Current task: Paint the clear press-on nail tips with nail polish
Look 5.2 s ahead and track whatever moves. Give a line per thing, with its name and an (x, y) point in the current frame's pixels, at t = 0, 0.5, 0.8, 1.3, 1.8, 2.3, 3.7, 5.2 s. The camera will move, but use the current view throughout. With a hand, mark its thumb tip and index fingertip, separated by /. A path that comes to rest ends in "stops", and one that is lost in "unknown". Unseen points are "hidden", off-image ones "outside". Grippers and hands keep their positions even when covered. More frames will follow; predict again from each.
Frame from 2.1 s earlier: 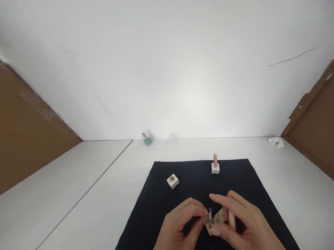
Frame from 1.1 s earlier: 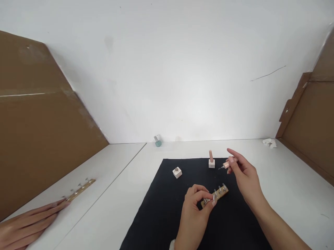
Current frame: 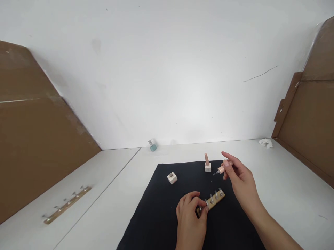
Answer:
pink nail polish brush cap: (223, 168) (223, 169) (223, 169) (221, 167) (169, 166) (167, 169) (169, 172) (170, 170)
clear nail tip on metal stand: (201, 211) (201, 211) (201, 211) (201, 211) (201, 211) (201, 211) (201, 211) (198, 205)
clear nail tip on metal stand: (216, 196) (216, 196) (216, 196) (216, 196) (216, 196) (216, 196) (216, 196) (220, 204)
clear nail tip on metal stand: (221, 192) (221, 192) (221, 192) (221, 192) (221, 192) (221, 192) (221, 192) (227, 206)
left hand: (202, 209)/(205, 210) (203, 210)/(205, 209) (202, 211)/(205, 210) (182, 204)/(176, 187) (172, 176)/(171, 173) (172, 181)/(168, 181) (169, 182)/(170, 178) (195, 218)/(199, 203)
right hand: (225, 159)/(221, 153) (224, 160)/(220, 154) (223, 160)/(220, 154) (224, 161)/(222, 154) (169, 166)/(168, 163) (169, 168)/(166, 165) (171, 167)/(166, 157) (225, 212)/(226, 210)

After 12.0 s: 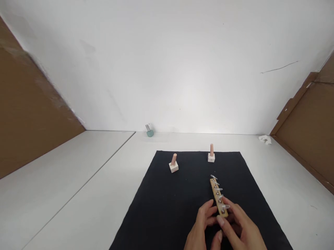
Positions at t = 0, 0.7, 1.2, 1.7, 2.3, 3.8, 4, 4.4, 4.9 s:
short cardboard nail holder strip: (219, 198) (199, 208) stops
clear nail tip on metal stand: (224, 208) (185, 210) (184, 210) (185, 210) stops
clear nail tip on metal stand: (221, 199) (194, 206) (194, 205) (194, 207) (195, 209) (195, 208) stops
clear nail tip on metal stand: (219, 191) (201, 203) (200, 203) (201, 205) (201, 205) (201, 206) (201, 206) (202, 205) (200, 203)
clear nail tip on metal stand: (216, 185) (207, 204) (207, 204) (207, 205) (208, 205) (208, 205) (208, 205) (209, 205) (199, 177)
clear nail tip on metal stand: (213, 178) (215, 200) (215, 201) (223, 178) (225, 174) stops
right hand: (222, 214)/(217, 198) (217, 206)/(211, 197) (213, 203)/(211, 205) (221, 181)/(220, 184) (233, 179)/(233, 172) (203, 206)/(202, 212) (202, 207)/(201, 211) (207, 207)/(205, 207) (198, 179)/(200, 183)

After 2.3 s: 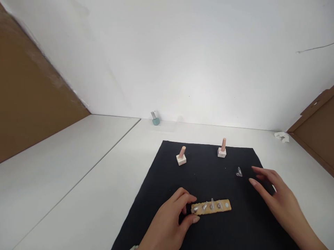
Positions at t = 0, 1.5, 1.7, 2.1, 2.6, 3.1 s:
clear nail tip on metal stand: (219, 205) (220, 206) (220, 206) (221, 205) (211, 175) (196, 176)
left hand: (191, 215)/(198, 208) (191, 211)/(196, 219) (193, 213)/(200, 216) (192, 211)/(193, 220) (190, 211)/(192, 222) (188, 213)/(190, 223)
right hand: (250, 180)/(249, 172) (214, 206)/(212, 212) (213, 206)/(211, 210) (218, 207)/(216, 207) (210, 177)/(212, 181) (203, 174)/(198, 177)

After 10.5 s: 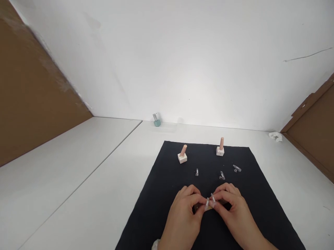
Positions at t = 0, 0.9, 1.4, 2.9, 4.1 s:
clear nail tip on metal stand: (207, 203) (182, 177) (184, 181) (194, 188) (193, 188)
clear nail tip on metal stand: (213, 199) (199, 182) (193, 183) (201, 181) (201, 181)
clear nail tip on metal stand: (197, 172) (197, 172) (197, 172) (197, 172) (180, 178)
left hand: (202, 202)/(208, 212) (182, 176)/(183, 183) (179, 183)/(182, 183) (190, 189)/(193, 195) (178, 179)/(180, 182)
right hand: (210, 199)/(209, 207) (199, 183)/(197, 189) (193, 184)/(192, 190) (230, 179)/(226, 177) (247, 172)/(244, 171)

